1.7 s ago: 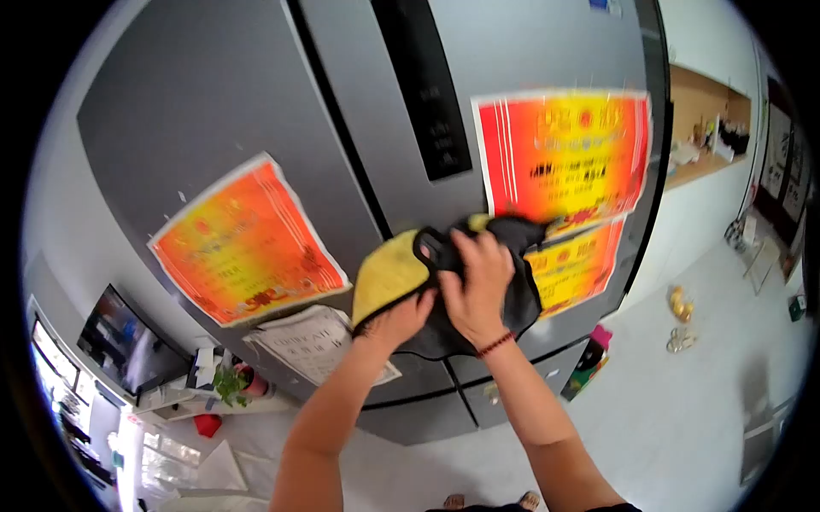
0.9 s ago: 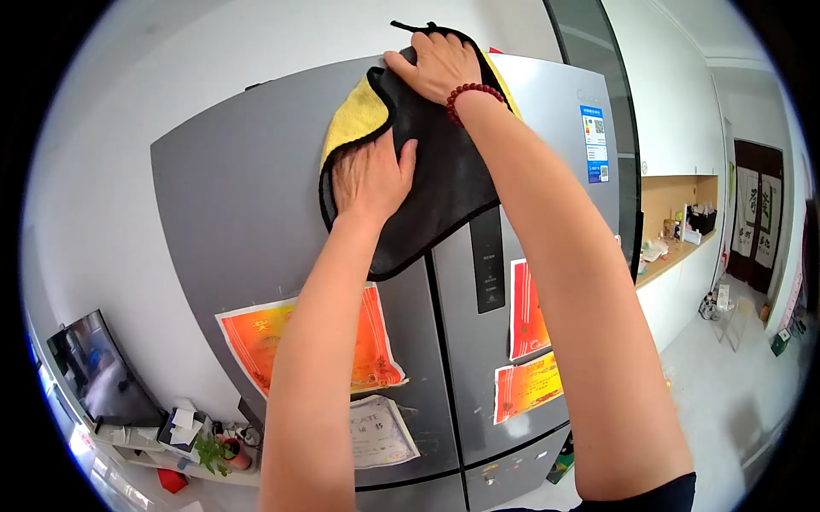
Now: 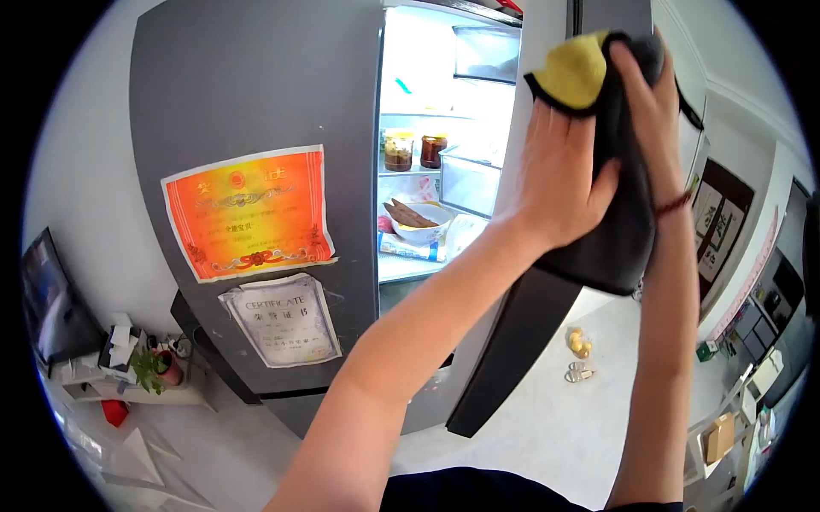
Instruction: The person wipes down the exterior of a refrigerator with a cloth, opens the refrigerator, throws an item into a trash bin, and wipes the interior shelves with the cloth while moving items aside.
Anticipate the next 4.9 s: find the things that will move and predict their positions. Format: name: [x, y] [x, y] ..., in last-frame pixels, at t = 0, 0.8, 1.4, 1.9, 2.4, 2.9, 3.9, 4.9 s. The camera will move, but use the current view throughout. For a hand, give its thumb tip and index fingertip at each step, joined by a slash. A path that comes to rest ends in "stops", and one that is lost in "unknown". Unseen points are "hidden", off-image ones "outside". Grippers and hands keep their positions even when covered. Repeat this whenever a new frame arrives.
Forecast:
yellow and gray cloth: [610, 154] [621, 353] [505, 409] [432, 384] [369, 344] [344, 264] [338, 273] [338, 273]
gray refrigerator door with display panel: [551, 218] [593, 251] [572, 257] stops
gray refrigerator door with orange and white certificates: [263, 198] [253, 179] [266, 202] [114, 266] [100, 282] [131, 255] stops
brown overripe banana: hidden hidden hidden [279, 256] [279, 256] [279, 256] [267, 256] [250, 268]
left hand: [610, 164]/[588, 91] [382, 288]/[376, 275] [405, 352]/[398, 344] [239, 489]/[242, 484] [165, 464]/[171, 450] [287, 375]/[288, 376] [299, 302]/[292, 287] [258, 310]/[263, 305]
right hand: [621, 50]/[639, 29] [666, 337]/[671, 320] [529, 360]/[494, 371] [416, 365]/[415, 353] [356, 323]/[353, 313] [333, 251]/[345, 236] [273, 256]/[270, 252] [253, 275]/[250, 267]

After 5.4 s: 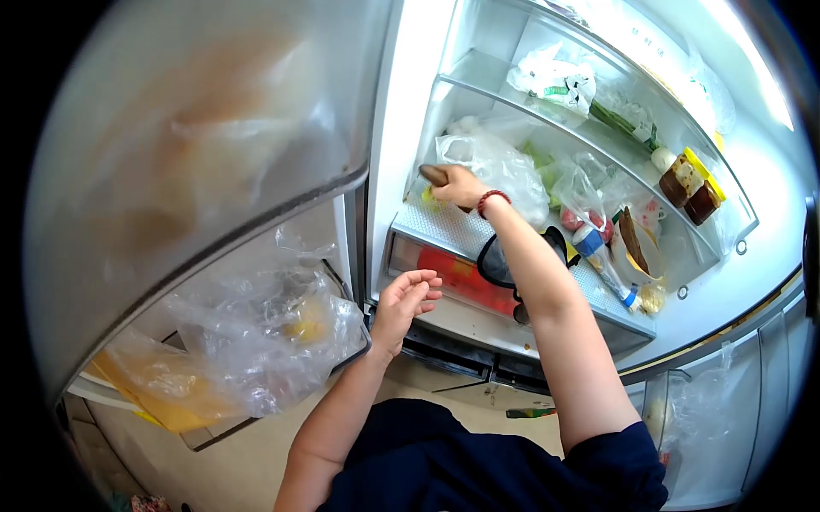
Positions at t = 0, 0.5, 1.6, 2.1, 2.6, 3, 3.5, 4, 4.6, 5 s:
yellow and gray cloth: [528, 261] [528, 261] [528, 261] [551, 276] [524, 262] [588, 278] [542, 459] outside outside hidden
brown overripe banana: [437, 177] [433, 303] [515, 391] [593, 418] [600, 399] [604, 388] [567, 481] outside outside hidden
left hand: [424, 283]/[433, 275] [406, 269]/[436, 270] [497, 348]/[502, 335] [588, 315]/[590, 284] [554, 292]/[559, 275] [602, 301]/[601, 293] [582, 451]/[574, 462] outside outside unknown
right hand: [432, 191]/[432, 178] [421, 305]/[410, 284] [530, 400]/[523, 381] [613, 412]/[597, 403] [621, 393]/[609, 386] [626, 389]/[620, 382] [593, 480]/[576, 477] outside unknown

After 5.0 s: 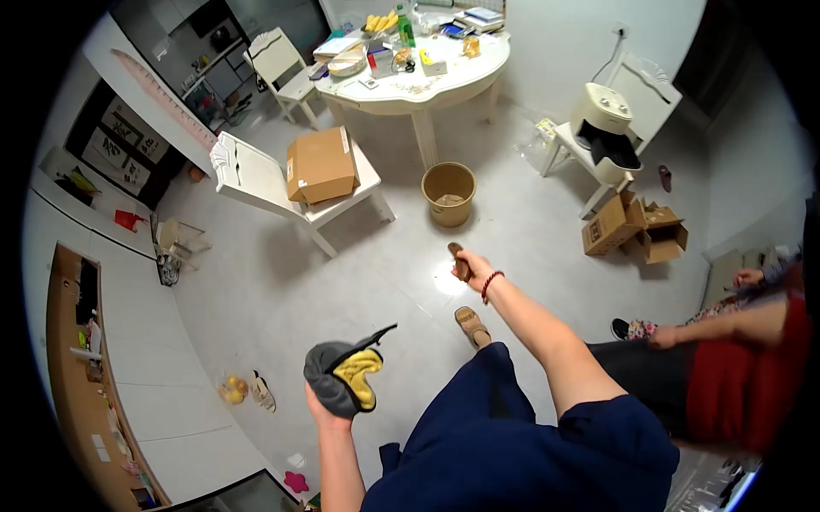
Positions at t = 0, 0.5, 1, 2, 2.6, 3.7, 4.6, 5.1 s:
yellow and gray cloth: [343, 375] [334, 285] [319, 458] hidden hidden hidden hidden hidden
brown overripe banana: [459, 261] [441, 179] hidden hidden hidden hidden hidden hidden
left hand: [310, 367]/[329, 350] [309, 301]/[321, 289] [312, 459]/[307, 434] outside unknown
right hand: [457, 252]/[454, 255] [452, 170]/[453, 175] [325, 286]/[334, 289] unknown

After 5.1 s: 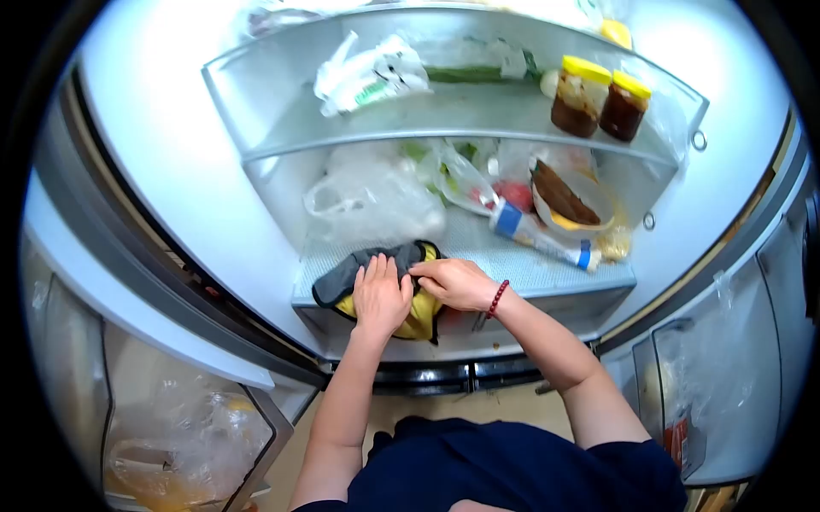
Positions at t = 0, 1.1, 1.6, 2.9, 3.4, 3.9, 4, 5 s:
yellow and gray cloth: [382, 288] [394, 301] [390, 287] [377, 288] [390, 284] [379, 286] [387, 278] [369, 243]
translucent white plastic bag: [372, 205] [339, 211] [280, 70] [313, 78] [289, 87] [292, 80] stops
left hand: [404, 277]/[389, 259] [394, 275]/[388, 257] [392, 277]/[383, 259] [393, 279]/[385, 260] [392, 277]/[383, 258] [399, 271]/[384, 246] [395, 260]/[383, 236] [362, 230]/[348, 214]
right hand: [423, 281]/[416, 268] [370, 188]/[358, 191] [314, 42]/[302, 68] [315, 81]/[316, 60] [314, 81]/[310, 59] [386, 281]/[391, 263] [390, 298]/[400, 263] [371, 239]/[369, 214]

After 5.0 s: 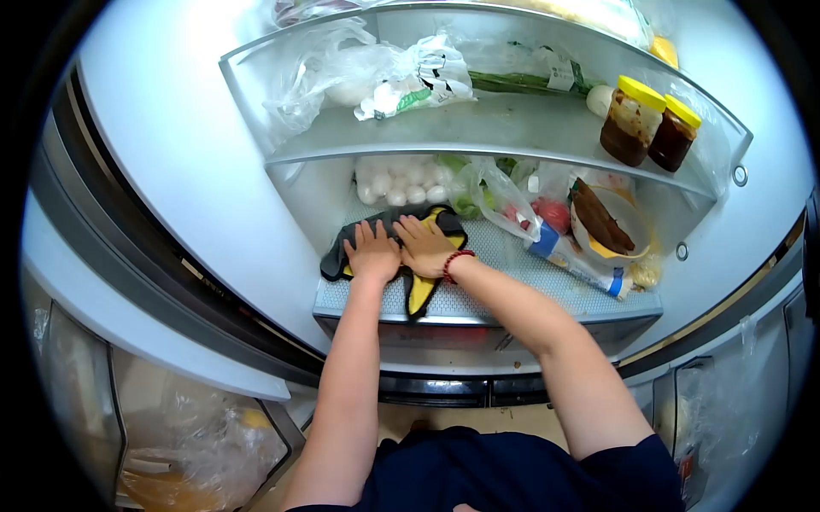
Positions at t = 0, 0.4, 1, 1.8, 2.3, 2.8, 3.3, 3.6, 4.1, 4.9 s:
yellow and gray cloth: [397, 253] [439, 295] [360, 282] [362, 286] [373, 297] [366, 296] [344, 305] [338, 290] [351, 259] [405, 278]
left hand: [391, 240]/[377, 221] [438, 290]/[431, 262] [366, 309]/[349, 290] [372, 316]/[357, 291] [389, 345]/[373, 312] [380, 343]/[361, 310] [360, 338]/[346, 311] [359, 337]/[349, 315] [361, 283]/[348, 276] [423, 285]/[397, 248]
right hand: [400, 250]/[399, 223] [461, 307]/[450, 275] [351, 268]/[332, 254] [371, 318]/[352, 300] [380, 319]/[366, 299] [366, 308]/[351, 292] [336, 295]/[323, 282] [350, 300]/[349, 286] [345, 237]/[345, 217] [411, 261]/[404, 256]

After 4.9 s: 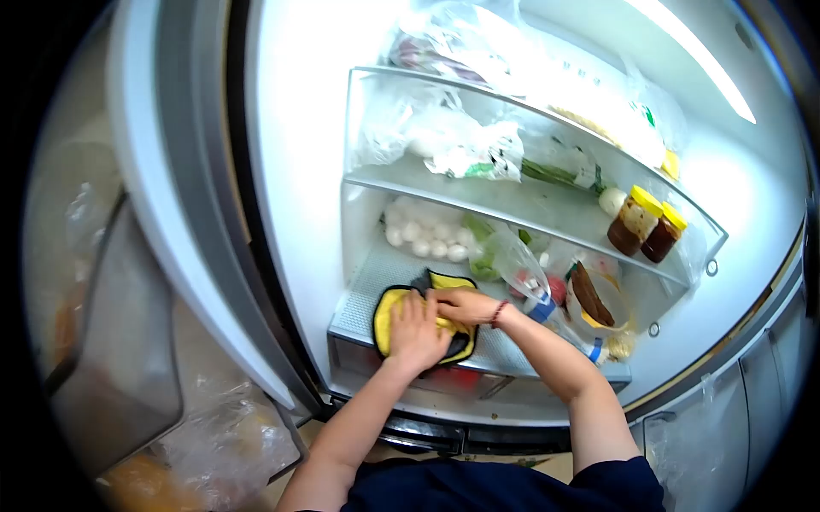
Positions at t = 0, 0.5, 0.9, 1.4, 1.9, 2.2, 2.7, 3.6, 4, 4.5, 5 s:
yellow and gray cloth: [425, 317] [430, 321] [440, 315] [436, 318] [433, 317] [432, 321] [431, 325] [403, 302] [407, 302] [404, 296] [401, 293]
clear bag of white eggs: [428, 230] [425, 230] [423, 236] [420, 236] [422, 236] [429, 242] [451, 250] [486, 277] [491, 282] [486, 285] [485, 287]
left hand: [441, 327]/[424, 290] [450, 324]/[447, 303] [455, 327]/[451, 305] [453, 324]/[449, 305] [451, 323]/[446, 303] [449, 323]/[444, 305] [440, 322]/[435, 320] [360, 255]/[360, 250] [395, 270]/[387, 266] [441, 307]/[431, 292] [453, 303]/[442, 282]
right hand: [435, 304]/[427, 299] [438, 215]/[457, 212] [433, 202]/[444, 203] [434, 201]/[442, 204] [457, 188]/[454, 191] [481, 191]/[472, 191] [515, 197]/[505, 194] [536, 206]/[516, 206] [539, 214]/[523, 212] [532, 222]/[523, 220] [515, 233]/[506, 233]

